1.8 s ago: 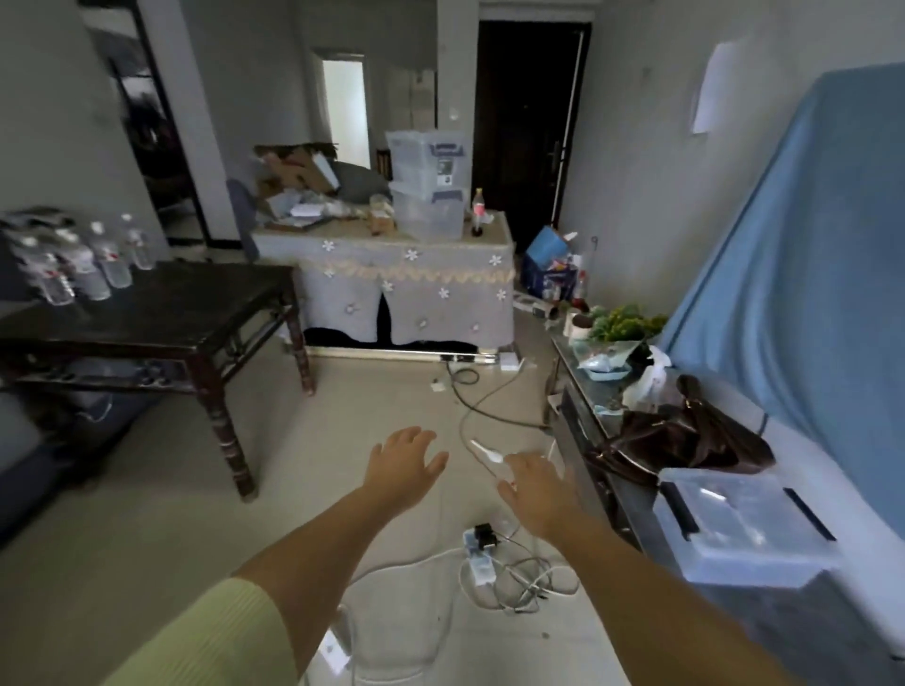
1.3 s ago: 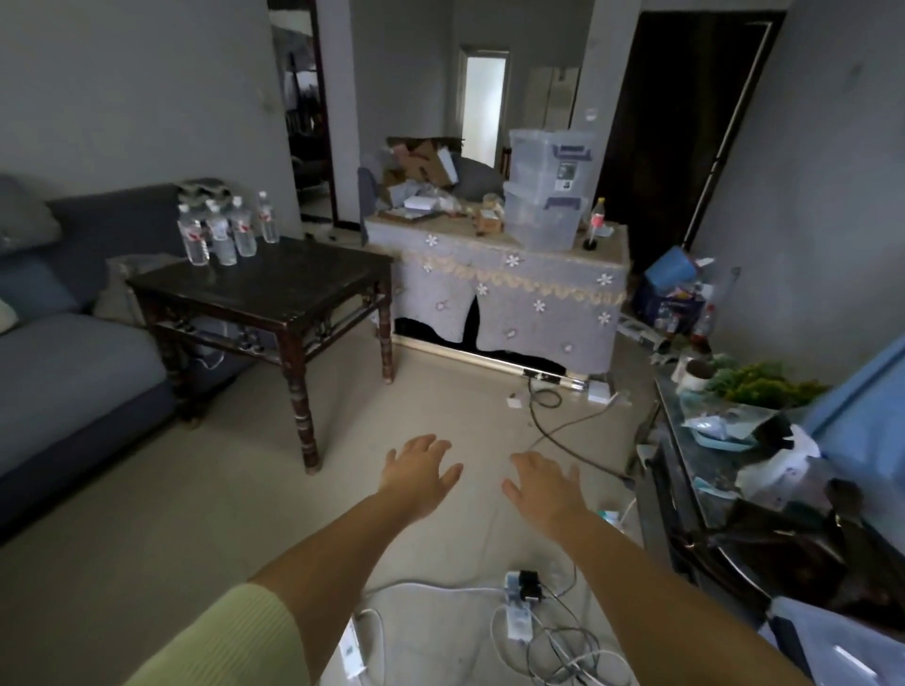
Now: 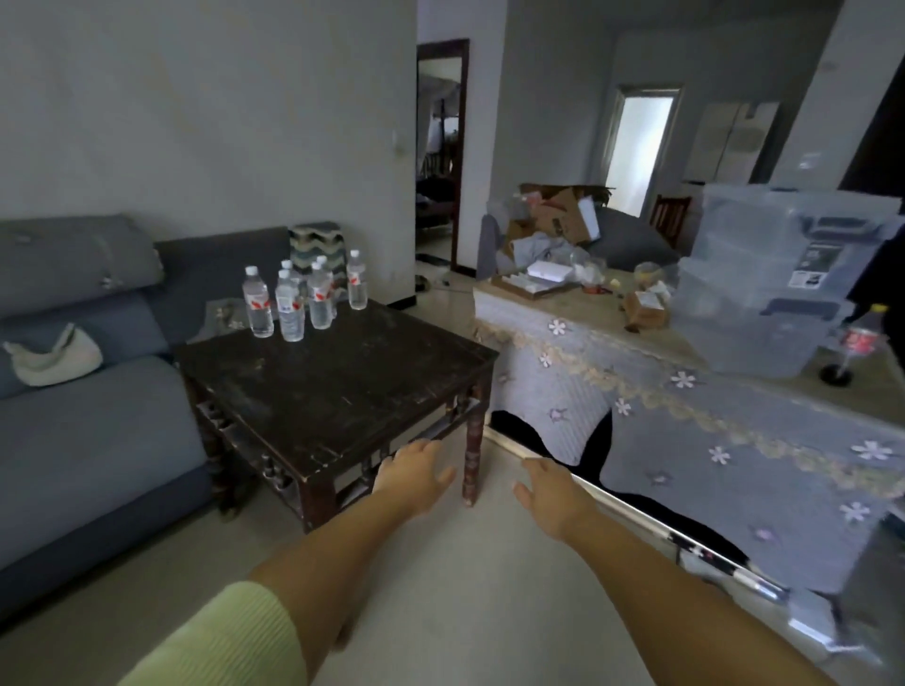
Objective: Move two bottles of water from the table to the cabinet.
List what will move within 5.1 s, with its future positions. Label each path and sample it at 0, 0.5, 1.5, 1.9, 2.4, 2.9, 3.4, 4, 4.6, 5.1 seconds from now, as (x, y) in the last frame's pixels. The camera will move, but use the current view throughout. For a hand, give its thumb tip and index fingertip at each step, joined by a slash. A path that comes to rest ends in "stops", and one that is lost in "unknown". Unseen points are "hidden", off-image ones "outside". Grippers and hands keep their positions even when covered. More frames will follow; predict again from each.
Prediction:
clear water bottle with red label: (290, 307) (290, 307) (290, 307) (290, 304) (289, 311) (323, 323) (369, 332) (509, 338) (685, 414) (886, 568)
clear water bottle with red label: (320, 297) (320, 297) (320, 297) (321, 293) (321, 298) (351, 311) (411, 325) (560, 345) (759, 465) outside
left hand: (453, 465)/(438, 443) (423, 386)/(408, 380) (317, 310)/(300, 310) (308, 310)/(278, 306) (305, 310)/(280, 311) (337, 321)/(316, 324) (382, 332)/(376, 333) (520, 343)/(518, 339) (698, 427)/(694, 423) (880, 584)/(897, 587)
right hand: (514, 482)/(525, 463) (465, 393)/(471, 385) (349, 304)/(352, 300) (320, 303)/(324, 292) (316, 309)/(320, 292) (343, 319)/(350, 309) (401, 331)/(412, 323) (546, 346)/(566, 345) (733, 453)/(773, 471) (900, 640)/outside

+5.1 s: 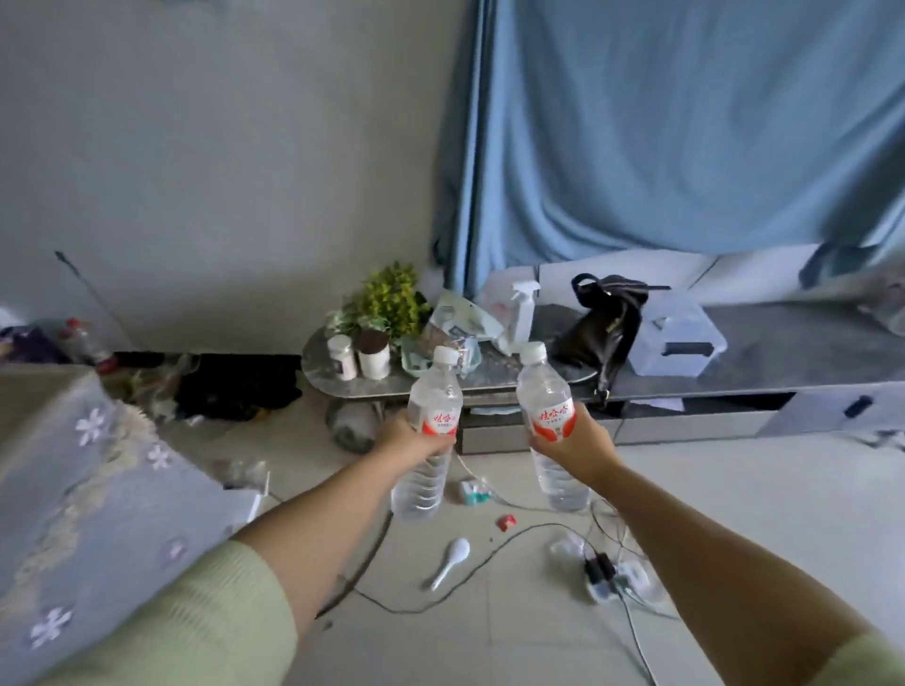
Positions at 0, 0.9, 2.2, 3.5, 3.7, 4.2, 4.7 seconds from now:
clear water bottle with red label: (428, 433) (881, 470) outside (895, 320) (890, 321) stops
clear water bottle with red label: (552, 427) outside outside outside outside outside outside
left hand: (459, 441)/(433, 430) outside outside outside outside outside/(903, 304) outside/(904, 287)
right hand: (522, 438)/(548, 416) outside outside outside outside outside outside

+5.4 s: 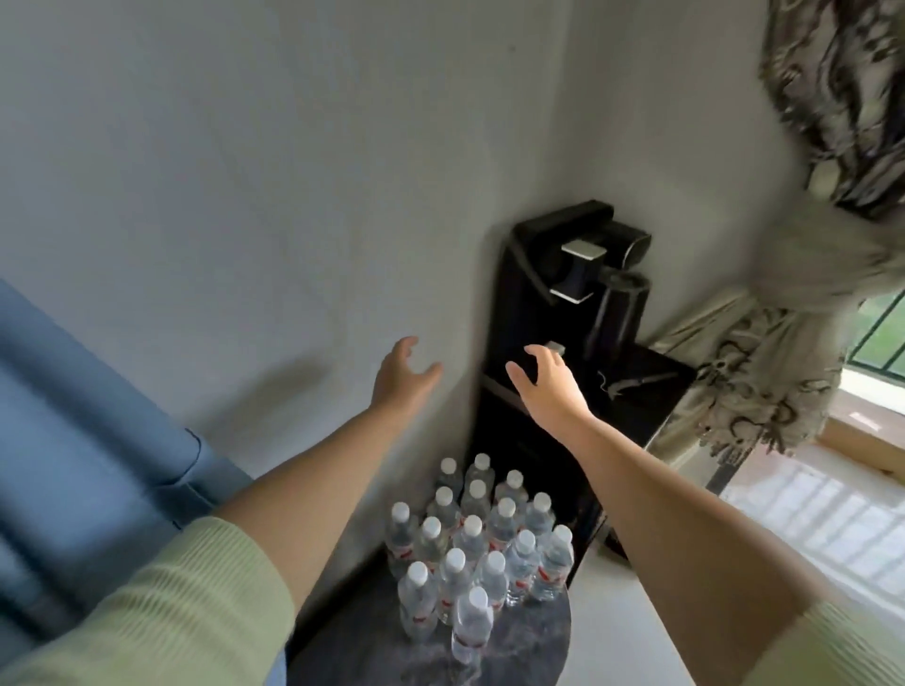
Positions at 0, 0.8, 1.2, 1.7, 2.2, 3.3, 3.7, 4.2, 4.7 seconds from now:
left hand: (438, 362)/(417, 341) (461, 322)/(444, 328) (386, 393)/(359, 405) outside unknown
right hand: (509, 362)/(528, 344) (531, 324)/(527, 306) (463, 376)/(446, 351) outside unknown

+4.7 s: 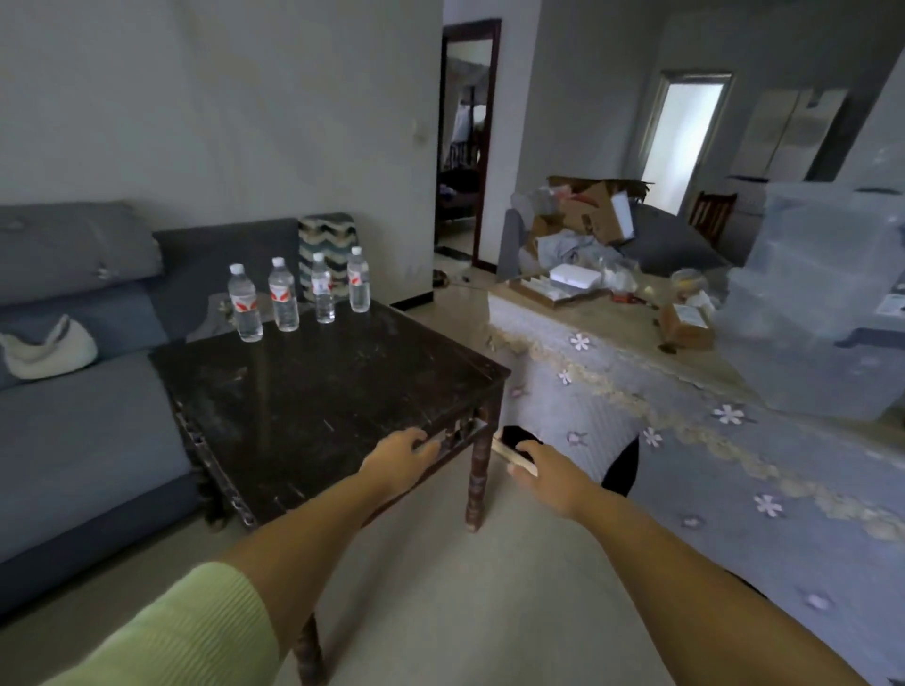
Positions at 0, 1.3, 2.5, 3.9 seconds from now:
clear water bottle with red label: (245, 304) (245, 304) (244, 306) (353, 335)
clear water bottle with red label: (283, 296) (283, 296) (284, 297) (387, 331)
left hand: (435, 441)/(425, 440) (316, 328)/(305, 337) (263, 307)/(236, 305) (362, 347)/(347, 333)
right hand: (507, 466)/(515, 446) (355, 324)/(353, 322) (276, 307)/(289, 296) (378, 341)/(391, 332)

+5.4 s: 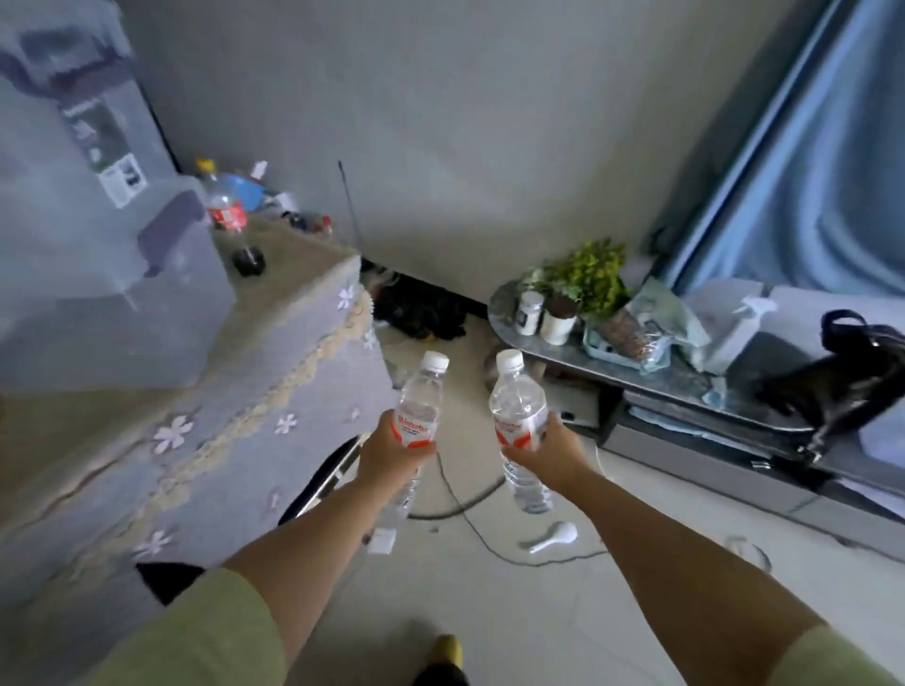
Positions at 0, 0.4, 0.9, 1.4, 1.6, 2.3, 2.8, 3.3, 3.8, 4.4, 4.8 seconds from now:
clear water bottle with red label: (413, 431) (538, 375) (763, 498) outside outside outside outside outside outside outside outside
clear water bottle with red label: (520, 431) (654, 449) outside outside outside outside outside outside outside outside outside
left hand: (437, 446)/(415, 421) (556, 398)/(540, 373) (769, 536)/(758, 495) outside outside outside outside outside outside outside outside
right hand: (497, 445)/(531, 421) (620, 450)/(659, 453) (858, 646)/outside outside outside outside outside outside outside outside outside

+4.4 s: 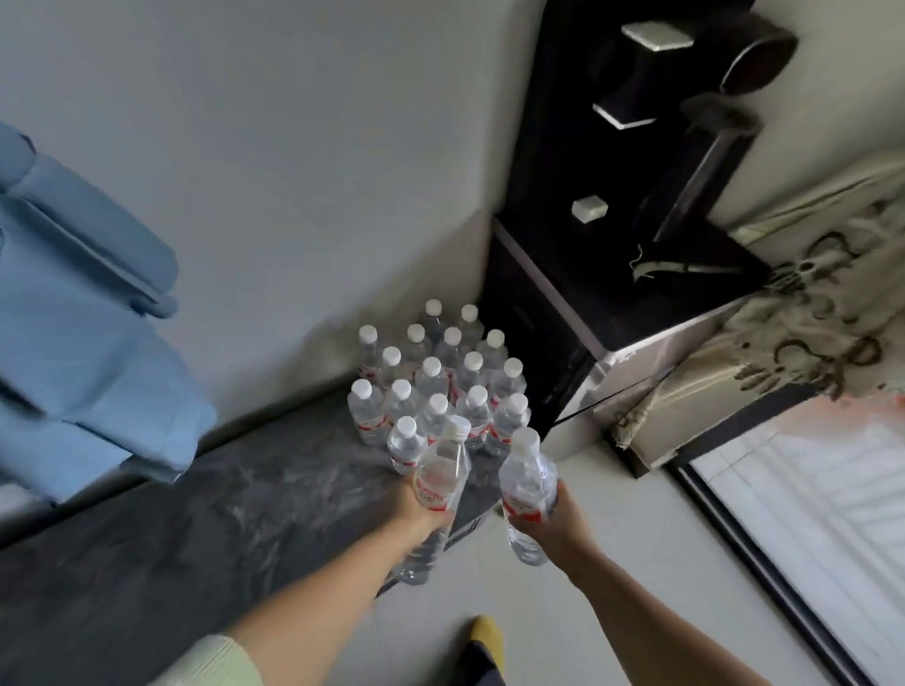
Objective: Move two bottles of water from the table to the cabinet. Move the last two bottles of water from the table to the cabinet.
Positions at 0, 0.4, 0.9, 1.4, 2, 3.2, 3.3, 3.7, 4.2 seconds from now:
clear water bottle with red label: (436, 494) (456, 450) (464, 452) (468, 445) (468, 445) (468, 445) (468, 445) (468, 445) hidden
clear water bottle with red label: (527, 495) (506, 448) (504, 451) (503, 443) (503, 443) (503, 443) (503, 443) hidden hidden
left hand: (460, 520)/(437, 491) (477, 474)/(450, 460) (479, 468)/(447, 450) (480, 462)/(442, 439) (447, 298)/(435, 289) (393, 232)/(366, 220) (390, 258)/(360, 247) (194, 464)/(144, 472) unknown
right hand: (505, 513)/(526, 486) (488, 470)/(506, 446) (486, 469)/(502, 453) (490, 455)/(517, 428) (506, 306)/(535, 262) (451, 208)/(444, 172) (437, 227)/(426, 194) (276, 361)/(245, 328) outside

